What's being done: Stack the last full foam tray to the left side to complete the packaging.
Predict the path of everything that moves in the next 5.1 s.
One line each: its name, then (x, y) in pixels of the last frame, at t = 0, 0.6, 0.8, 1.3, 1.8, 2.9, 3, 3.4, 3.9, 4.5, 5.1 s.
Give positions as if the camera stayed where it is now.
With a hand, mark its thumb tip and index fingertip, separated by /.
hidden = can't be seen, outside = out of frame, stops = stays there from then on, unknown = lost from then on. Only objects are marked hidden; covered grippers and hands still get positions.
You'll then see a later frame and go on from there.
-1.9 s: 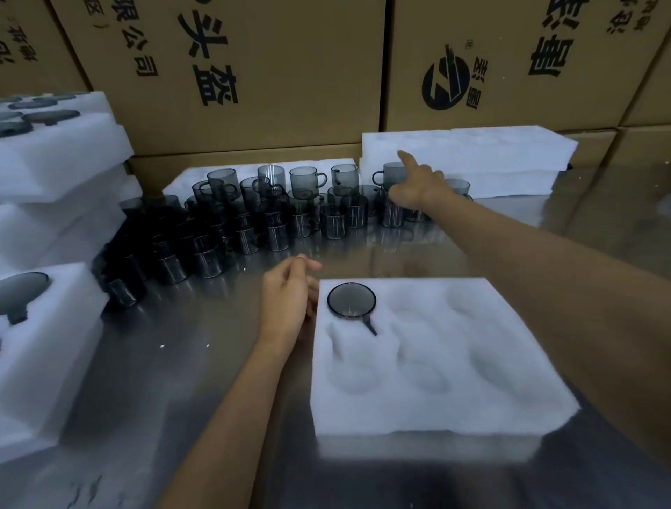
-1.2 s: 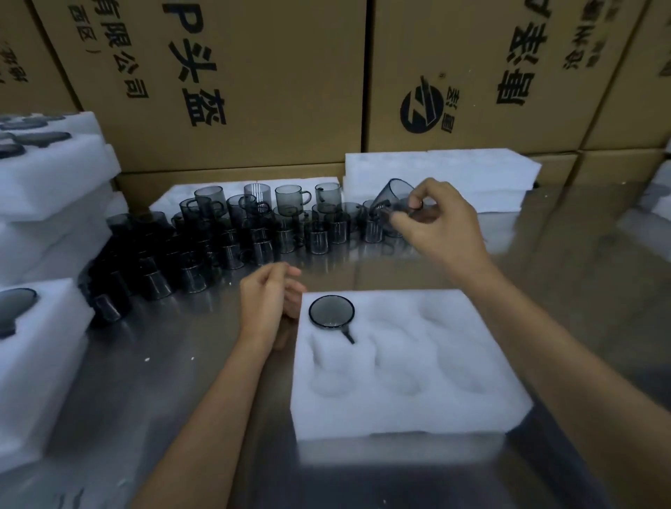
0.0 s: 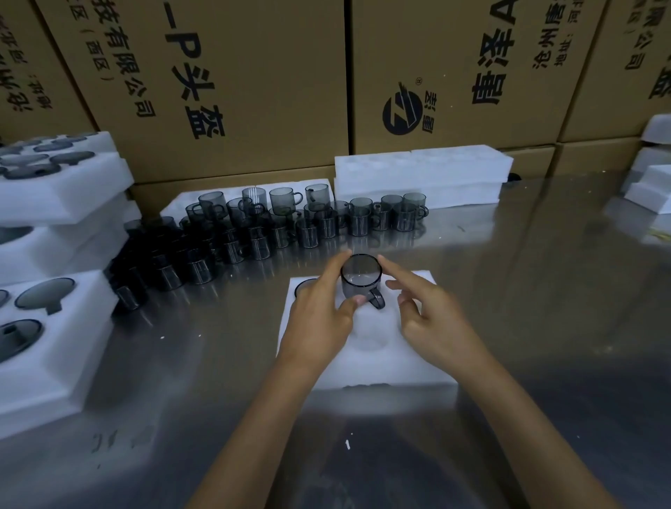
smoky glass mug: (362, 279) (363, 286) (361, 288) (361, 292) (359, 297) stops
smoky glass mug: (361, 207) (361, 207) (361, 207) (361, 207) (361, 207) (375, 224) (378, 233) (393, 259) (395, 272) (399, 288) (398, 290)
white six-slot foam tray: (372, 334) (372, 334) (372, 334) (372, 334) (372, 334) (367, 334) (365, 338) (352, 343) stops
left hand: (362, 292)/(350, 248) (344, 288)/(349, 252) (343, 288)/(347, 256) (357, 303)/(357, 290) (355, 269)/(354, 263) (356, 274)/(355, 277) (354, 277)/(355, 283) (345, 278)/(350, 262) (399, 296)/(385, 251) (401, 297)/(383, 256) (377, 288)/(385, 270)
right hand: (406, 296)/(376, 254) (410, 301)/(378, 271) (399, 299)/(373, 272) (390, 306)/(369, 285) (383, 243)/(377, 216) (374, 238)/(385, 234) (378, 248)/(390, 245) (391, 269)/(417, 268) (435, 256)/(423, 245) (418, 281)/(413, 283) (412, 284)/(401, 259)

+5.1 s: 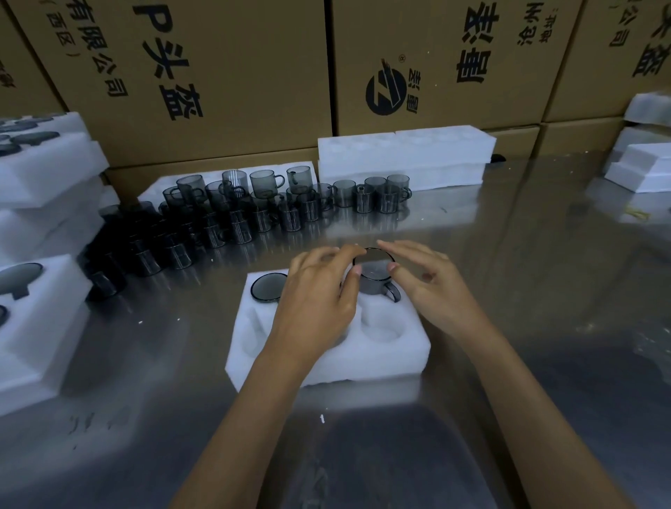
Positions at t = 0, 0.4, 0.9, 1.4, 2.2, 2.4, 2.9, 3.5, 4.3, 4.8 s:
smoky glass mug: (299, 178) (299, 178) (299, 178) (299, 178) (299, 178) (299, 178) (302, 176) (324, 197) (378, 281) (384, 299)
left hand: (353, 268)/(361, 250) (358, 271)/(360, 249) (338, 286)/(354, 281) (339, 292)/(353, 291) (317, 263)/(342, 245) (304, 227)/(318, 212) (295, 185)/(291, 164) (323, 202)/(320, 197) (388, 310)/(366, 236) (395, 322)/(365, 277)
right hand: (388, 263)/(377, 239) (394, 267)/(375, 256) (408, 268)/(379, 279) (396, 271)/(377, 284) (411, 270)/(394, 268) (408, 254)/(399, 268) (408, 243)/(401, 263) (403, 244)/(394, 258) (394, 288)/(390, 265) (404, 295)/(387, 282)

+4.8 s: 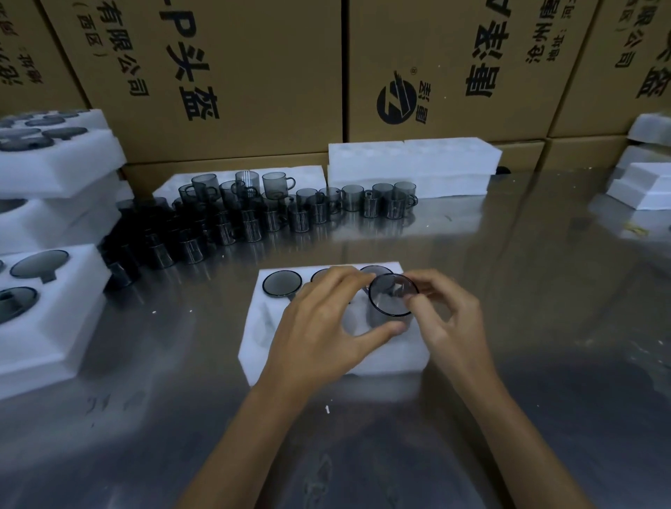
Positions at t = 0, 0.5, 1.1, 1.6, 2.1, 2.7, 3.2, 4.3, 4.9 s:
smoky glass mug: (391, 298) (386, 306) (389, 313) (388, 318) stops
smoky glass mug: (275, 185) (275, 185) (275, 185) (275, 185) (275, 185) (276, 184) (297, 181) (322, 282) (334, 309)
left hand: (401, 320)/(374, 276) (396, 325)/(378, 278) (379, 310)/(379, 291) (379, 318)/(375, 302) (340, 247)/(345, 227) (268, 189)/(270, 182) (308, 180)/(299, 182) (343, 315)/(318, 255) (356, 336)/(319, 300)
right hand: (410, 295)/(394, 282) (404, 285)/(396, 283) (401, 304)/(387, 291) (400, 309)/(384, 296) (425, 265)/(414, 255) (426, 241)/(410, 244) (432, 247)/(418, 247) (338, 281)/(326, 258) (333, 286)/(332, 297)

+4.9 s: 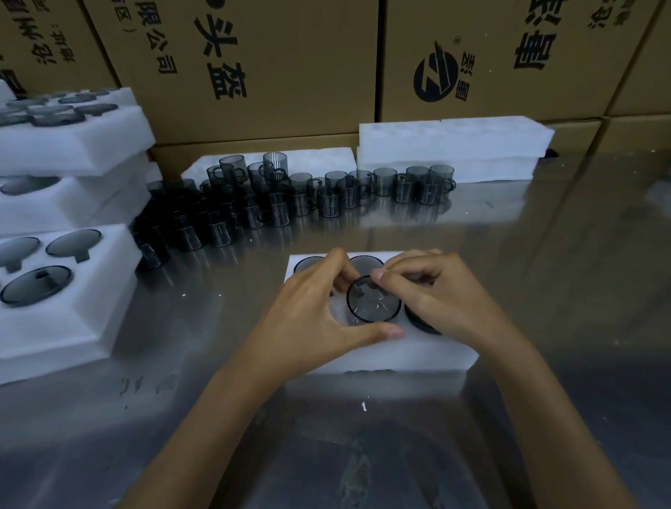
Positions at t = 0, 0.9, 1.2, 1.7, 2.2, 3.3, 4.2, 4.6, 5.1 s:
smoky glass mug: (373, 300) (373, 311) (373, 314) (365, 310) stops
smoky glass mug: (260, 176) (260, 176) (260, 176) (260, 176) (260, 172) (303, 248) (305, 293) (308, 303) (307, 310)
left hand: (402, 332)/(358, 290) (363, 309)/(364, 291) (355, 313)/(355, 298) (335, 262)/(345, 259) (264, 175)/(261, 163) (340, 244)/(312, 228) (283, 292)/(289, 274) (289, 295)/(296, 286) (290, 302)/(287, 253)
right hand: (373, 275)/(372, 287) (389, 311)/(372, 280) (385, 311)/(368, 286) (435, 239)/(429, 230) (457, 252)/(441, 252) (312, 277)/(316, 232) (326, 318)/(305, 266) (320, 314)/(309, 281) (324, 298)/(303, 273)

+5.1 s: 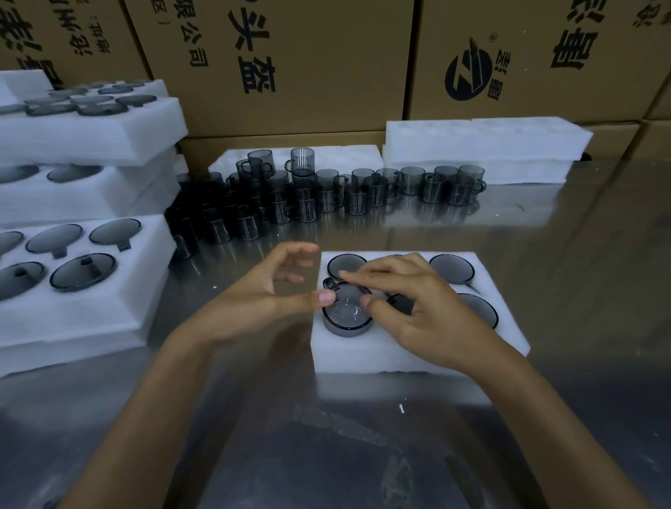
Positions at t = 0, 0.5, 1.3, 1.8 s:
left hand: (333, 299)/(325, 250) (334, 300)/(339, 268) (335, 303)/(332, 260) (338, 301)/(328, 262)
right hand: (363, 297)/(342, 270) (367, 302)/(353, 271) (360, 305)/(341, 289) (367, 296)/(352, 280)

